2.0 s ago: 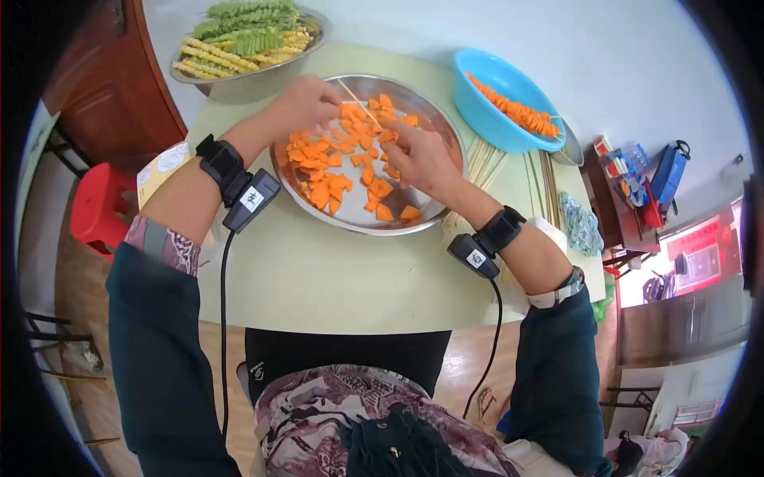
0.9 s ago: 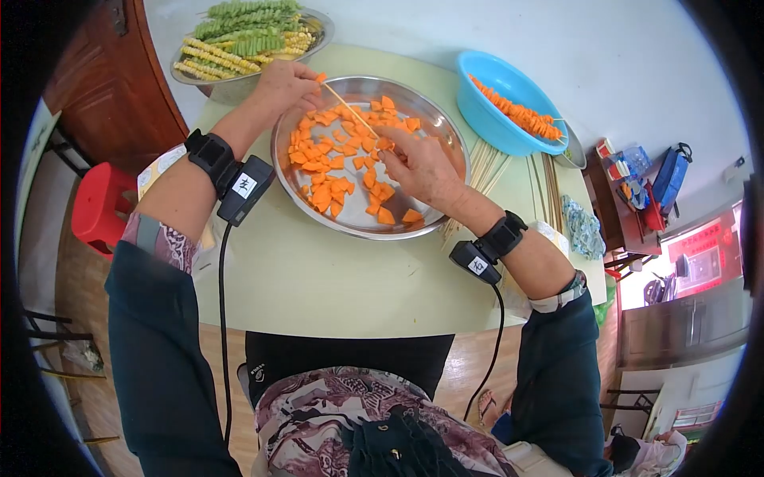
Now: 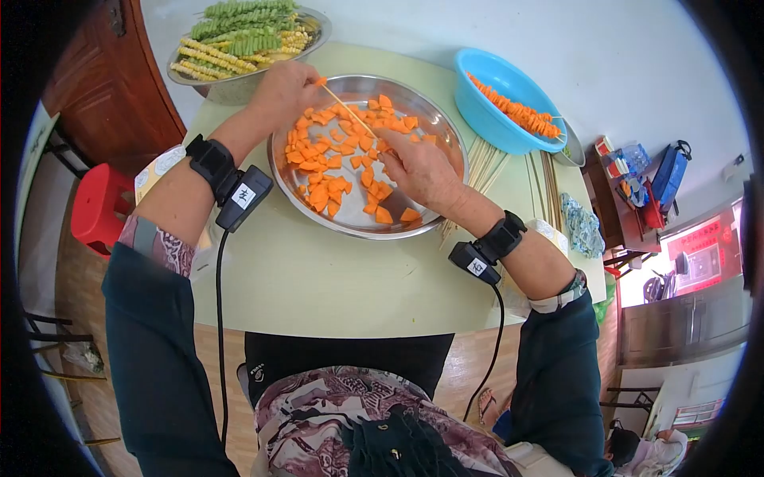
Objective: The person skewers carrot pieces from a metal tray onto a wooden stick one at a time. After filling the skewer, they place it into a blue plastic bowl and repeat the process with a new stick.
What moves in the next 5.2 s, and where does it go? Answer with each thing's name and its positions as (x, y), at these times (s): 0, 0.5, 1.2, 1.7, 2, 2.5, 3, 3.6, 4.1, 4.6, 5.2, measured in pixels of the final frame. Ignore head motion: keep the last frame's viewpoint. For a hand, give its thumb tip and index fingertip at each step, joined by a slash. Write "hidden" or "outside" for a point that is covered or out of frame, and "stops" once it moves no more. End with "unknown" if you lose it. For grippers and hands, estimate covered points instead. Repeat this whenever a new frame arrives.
wooden skewer with carrot pieces: (374, 136) (376, 138) (375, 141) (374, 136) (379, 133) (377, 135) (375, 136) (375, 139) (384, 130) (392, 120) (378, 121)
orange carrot piece: (321, 81) (323, 83) (324, 87) (325, 85) (329, 74) (327, 78) (325, 80) (331, 80) (377, 124) hidden hidden
left hand: (311, 87)/(314, 82) (315, 86)/(318, 85) (321, 95)/(315, 92) (322, 95)/(320, 88) (321, 82)/(325, 72) (321, 85)/(322, 76) (321, 87)/(326, 79) (322, 89)/(330, 78) (364, 127)/(374, 115) (339, 88)/(346, 80) (363, 86)/(367, 96)
right hand: (386, 157)/(381, 134) (386, 154)/(374, 137) (385, 161)/(381, 134) (395, 167)/(386, 133) (389, 156)/(387, 129) (381, 154)/(380, 136) (381, 156)/(377, 136) (377, 159)/(373, 139) (386, 148)/(394, 136) (397, 141)/(396, 119) (387, 131)/(375, 115)

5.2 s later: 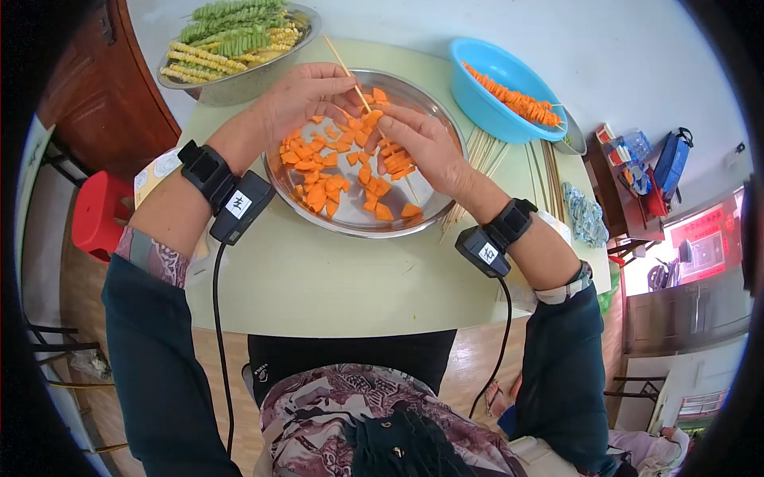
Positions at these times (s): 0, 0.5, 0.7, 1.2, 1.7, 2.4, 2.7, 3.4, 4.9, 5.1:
wooden skewer with carrot pieces: (371, 114) (379, 124) (376, 131) (368, 144) (393, 105) (421, 90) (424, 90) (404, 106) (370, 113) (364, 109)
orange carrot piece: hidden hidden hidden hidden hidden hidden hidden (328, 102) (312, 57) (311, 57)
left hand: (354, 79)/(359, 89) (366, 83)/(372, 96) (361, 82)/(365, 98) (349, 81)/(353, 95) (364, 165)/(376, 161) (357, 145)/(380, 138) (344, 143)/(359, 135) (334, 97)/(339, 88) (311, 58)/(310, 54) (310, 62)/(312, 58)
right hand: (381, 124)/(368, 108) (378, 117)/(366, 144) (371, 123)/(364, 149) (363, 151)/(359, 171) (388, 105)/(378, 118) (415, 92)/(406, 103) (417, 89)/(409, 103) (399, 106)/(395, 117) (381, 140)/(377, 110) (378, 139)/(372, 110)

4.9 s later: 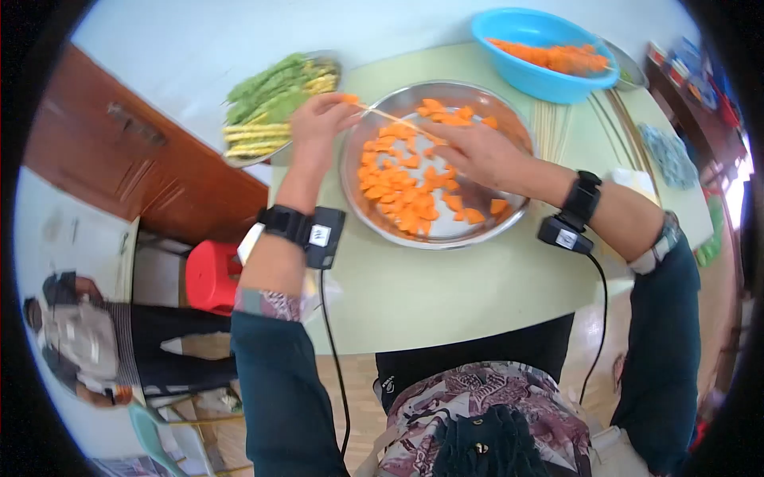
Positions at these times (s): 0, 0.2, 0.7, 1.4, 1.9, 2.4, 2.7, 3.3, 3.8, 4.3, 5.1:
wooden skewer with carrot pieces: (423, 131) (417, 129) (441, 136) (427, 132) (428, 132) (427, 132) (428, 135) (430, 138) (436, 143) stops
orange carrot piece: (350, 99) (349, 100) (347, 98) hidden hidden hidden hidden hidden (355, 101) (358, 101) (367, 101)
left hand: (349, 102)/(348, 97) (350, 105)/(350, 99) (347, 104)/(345, 100) (349, 102)/(347, 98) (347, 104)/(346, 99) (343, 102)/(345, 97) (346, 103)/(348, 99) (357, 106)/(357, 99) (356, 105)/(356, 99) (358, 105)/(358, 102) (370, 106)/(369, 101)
right hand: (443, 153)/(428, 125) (440, 152)/(425, 127) (443, 148)/(423, 122) (442, 147)/(423, 123) (444, 152)/(427, 127) (442, 151)/(423, 125) (442, 152)/(424, 128) (444, 159)/(430, 131) (438, 157)/(423, 139) (439, 156)/(425, 134) (437, 155)/(423, 123)

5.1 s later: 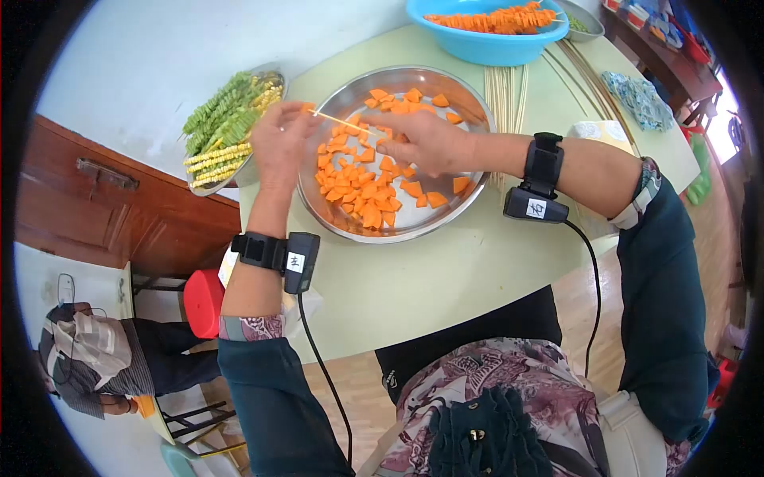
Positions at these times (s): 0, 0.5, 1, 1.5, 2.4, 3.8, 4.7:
orange carrot piece: (307, 107) (336, 114) (386, 131) hidden hidden hidden hidden
left hand: (311, 112)/(310, 106) (336, 119)/(339, 110) (377, 144)/(385, 132) (348, 128)/(358, 116) (357, 133)/(359, 130) (345, 128)/(347, 120) (283, 108)/(284, 96)
right hand: (384, 146)/(365, 116) (382, 144)/(368, 103) (382, 147)/(368, 106) (372, 147)/(386, 134) (381, 145)/(392, 140) (382, 133)/(393, 129) (382, 139)/(396, 133)

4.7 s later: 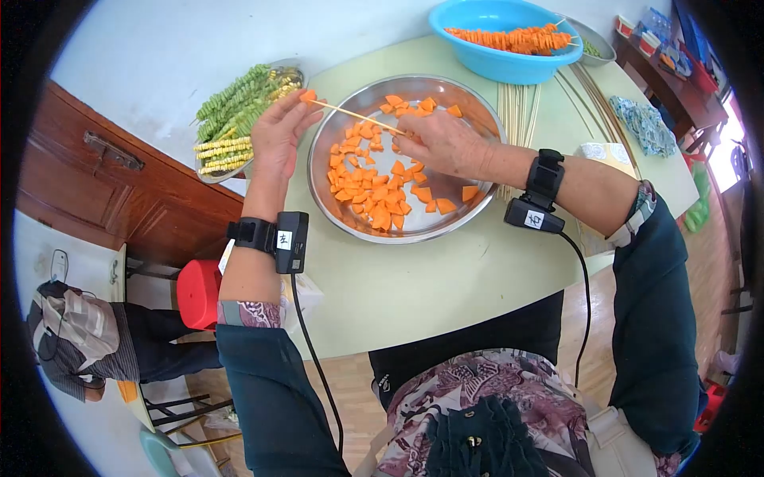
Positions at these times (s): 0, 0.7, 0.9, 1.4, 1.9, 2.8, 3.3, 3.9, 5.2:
orange carrot piece: (308, 97) (311, 98) (316, 99) (320, 102) (357, 119) hidden hidden hidden hidden
orange carrot piece: hidden hidden hidden hidden hidden hidden hidden (371, 177) (309, 111)
left hand: (304, 103)/(305, 91) (309, 105)/(311, 97) (313, 106)/(315, 99) (315, 111)/(317, 101) (354, 123)/(355, 116) (400, 168)/(407, 146) (370, 182)/(372, 166) (363, 188)/(367, 178) (308, 112)/(310, 105)

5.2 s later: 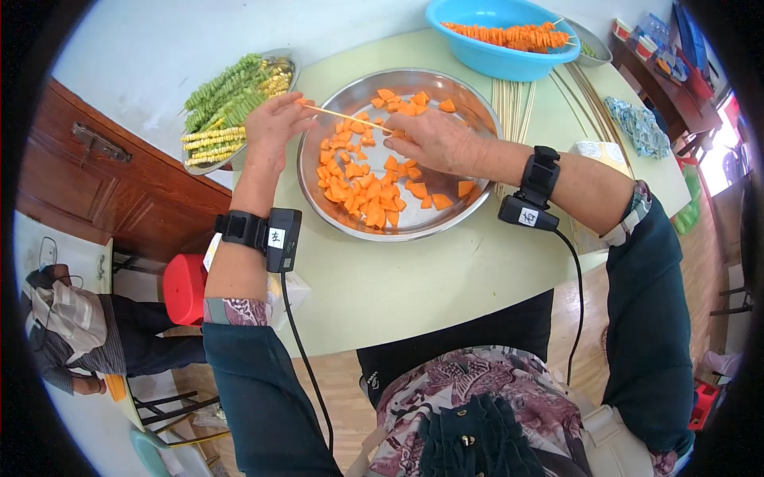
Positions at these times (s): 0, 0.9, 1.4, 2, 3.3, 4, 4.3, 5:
orange carrot piece: (300, 101) (303, 101) hidden hidden (304, 94) (307, 99) (310, 101) (317, 104)

